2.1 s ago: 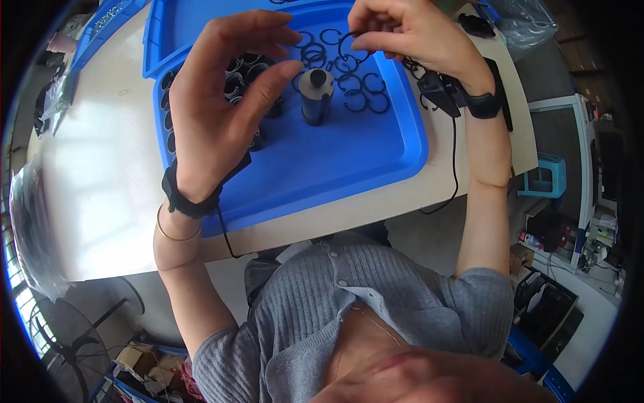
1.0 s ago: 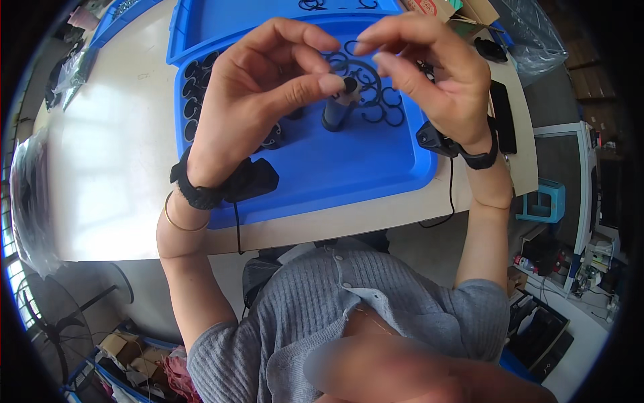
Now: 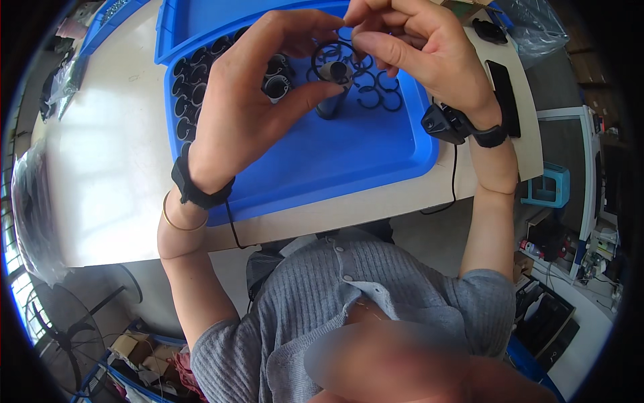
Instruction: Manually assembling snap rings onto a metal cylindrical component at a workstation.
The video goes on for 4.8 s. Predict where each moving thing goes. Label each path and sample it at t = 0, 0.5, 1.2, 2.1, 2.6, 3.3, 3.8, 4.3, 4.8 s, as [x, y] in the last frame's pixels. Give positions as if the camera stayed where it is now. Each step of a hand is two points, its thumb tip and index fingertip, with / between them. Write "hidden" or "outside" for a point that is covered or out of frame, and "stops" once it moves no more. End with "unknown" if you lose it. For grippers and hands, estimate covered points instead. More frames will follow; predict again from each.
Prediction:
black snap ring: [369, 98] [369, 98] [369, 98] [366, 97] [367, 98] [352, 43] [337, 49] stops
left hand: [321, 89]/[324, 22] [325, 97]/[335, 28] [334, 104]/[340, 28] [337, 81]/[328, 30] [336, 80]/[327, 30] [327, 66]/[324, 33] [313, 79]/[301, 17] [323, 86]/[308, 15] [311, 73]/[308, 21]
right hand: [359, 39]/[348, 21] [364, 63]/[358, 50] [361, 56]/[355, 43] [375, 99]/[372, 76] [373, 93]/[370, 75] [374, 47]/[383, 35] [366, 33]/[371, 13] [363, 52]/[354, 11] [367, 54]/[358, 12]

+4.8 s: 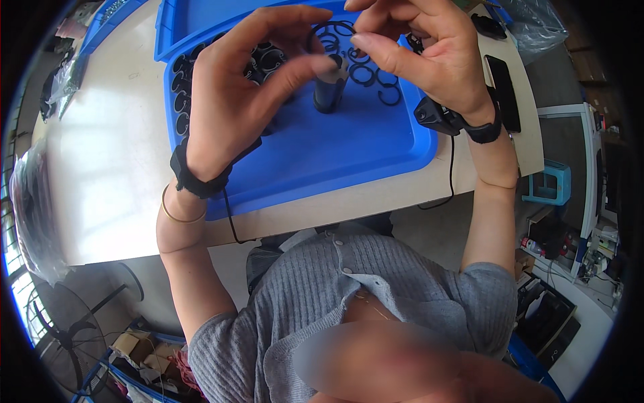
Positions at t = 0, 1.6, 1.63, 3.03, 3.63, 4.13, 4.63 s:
black snap ring: [333, 45] [329, 66] [330, 66] hidden hidden hidden hidden
black snap ring: [361, 74] [361, 74] [361, 74] [361, 74] [363, 74] [376, 67] [366, 74]
left hand: [307, 67]/[304, 16] [318, 83]/[333, 29] [318, 83]/[333, 29] [326, 80]/[323, 30] [324, 76]/[322, 37] [321, 73]/[319, 37] [314, 73]/[312, 33]
right hand: [362, 46]/[352, 5] [356, 42]/[352, 36] [356, 45]/[354, 38] [371, 57]/[370, 37] [372, 74]/[358, 57] [373, 57]/[374, 45] [356, 59]/[361, 44]

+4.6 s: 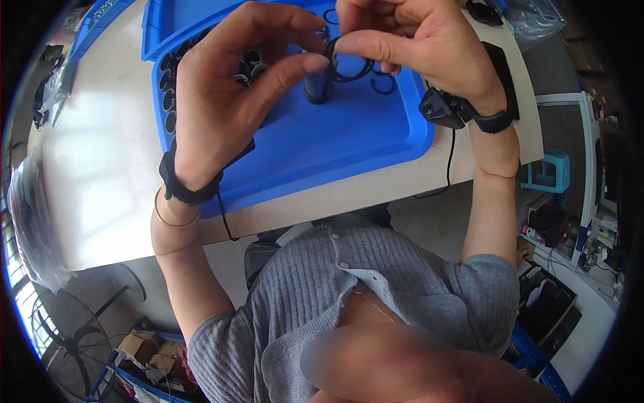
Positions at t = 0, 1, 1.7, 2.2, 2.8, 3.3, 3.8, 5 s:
black snap ring: [350, 58] [313, 36] [327, 38] [323, 40] [312, 45] [316, 56] stops
black snap ring: [352, 60] [324, 36] [364, 41] [361, 38] [362, 26] [356, 33] [354, 39] [352, 50]
left hand: [301, 63]/[297, 22] [276, 41]/[276, 9] [307, 66]/[310, 12] [311, 62]/[306, 7] [321, 68]/outside [321, 80]/[312, 11] [317, 83]/[322, 17] [314, 84]/[322, 20]
right hand: [344, 46]/[350, 30] [352, 35]/[347, 26] [348, 17]/[347, 23] [344, 17]/[343, 23] [344, 14]/[345, 15] [338, 29]/[336, 25] [340, 40]/[340, 33] [341, 45]/[339, 40]

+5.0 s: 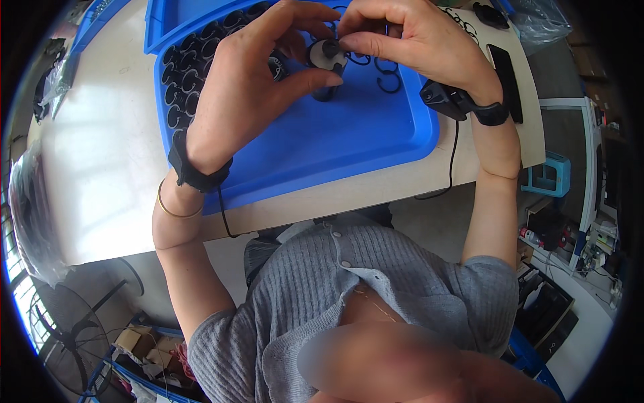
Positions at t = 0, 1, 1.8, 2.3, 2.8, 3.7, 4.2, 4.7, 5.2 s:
black snap ring: [360, 48] [366, 53] [368, 54] [369, 53] [366, 43] [359, 25] [335, 37] [331, 31] [332, 21]
left hand: [321, 81]/[331, 17] [329, 80]/[332, 6] [330, 78]/[336, 23] [329, 77]/[330, 1] [320, 80]/[337, 15] [309, 44]/outside [304, 42]/[293, 3] [327, 61]/outside [284, 37]/[287, 7]
right hand: [350, 43]/[347, 38] [346, 46]/[349, 40] [351, 45]/[351, 42] [349, 40]/[355, 38] outside [365, 12]/outside [355, 10]/[358, 22] [353, 12]/[352, 20] [349, 9]/[348, 22]

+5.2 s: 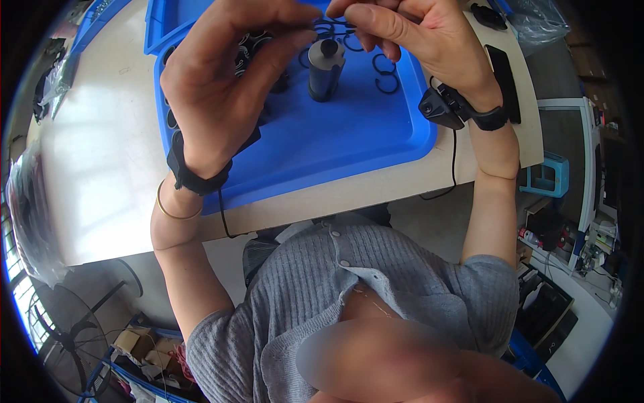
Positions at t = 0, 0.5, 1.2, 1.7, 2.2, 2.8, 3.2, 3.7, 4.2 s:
black snap ring: [330, 22] [337, 44] [327, 46] [326, 54] stops
black snap ring: [384, 63] [384, 63] [384, 63] [384, 63] [384, 63] [384, 66] [379, 58] [369, 44] [365, 38]
black snap ring: [386, 83] [386, 83] [386, 83] [386, 83] [386, 83] [386, 83] [376, 75] [365, 58] [361, 58]
left hand: [283, 38]/[286, 8] [287, 44]/[301, 33] [316, 64]/[325, 11] [318, 72]/[329, 11] [320, 76]/[331, 20] [323, 76]/[335, 25] stops
right hand: [347, 10]/[347, 23] [345, 40]/[346, 46] [349, 24]/[352, 32] [383, 56]/[383, 38] [384, 61]/[381, 47] [382, 69]/[381, 53] [378, 60]/[382, 47] [366, 39]/[373, 29] [360, 28]/[356, 18]

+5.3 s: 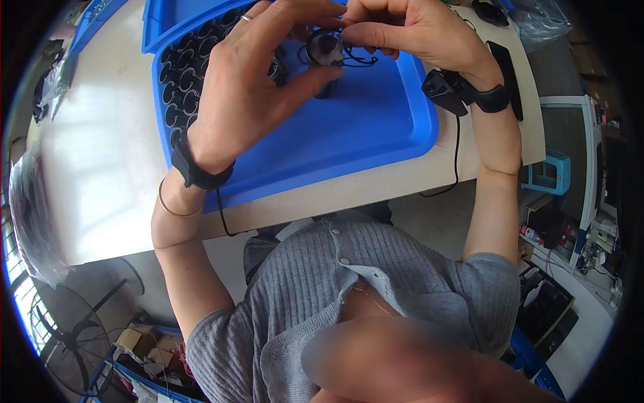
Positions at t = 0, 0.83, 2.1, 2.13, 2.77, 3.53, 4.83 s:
black snap ring: [354, 48] [385, 4] [358, 26] [357, 26] [334, 33] [328, 15] hidden
black snap ring: [358, 60] [397, 26] [358, 57] [357, 57] [361, 31] [343, 5] [360, 6]
left hand: [323, 68]/[339, 5] [317, 71]/[338, 10] [317, 71]/[308, 6] [314, 70]/[307, 7] [292, 43]/[291, 18] [296, 52]/[291, 21] [333, 72]/[318, 13]
right hand: [342, 38]/[351, 41] outside [397, 13]/[366, 6] [398, 15]/[366, 7] [365, 34]/[362, 18] [348, 33]/[350, 16] outside

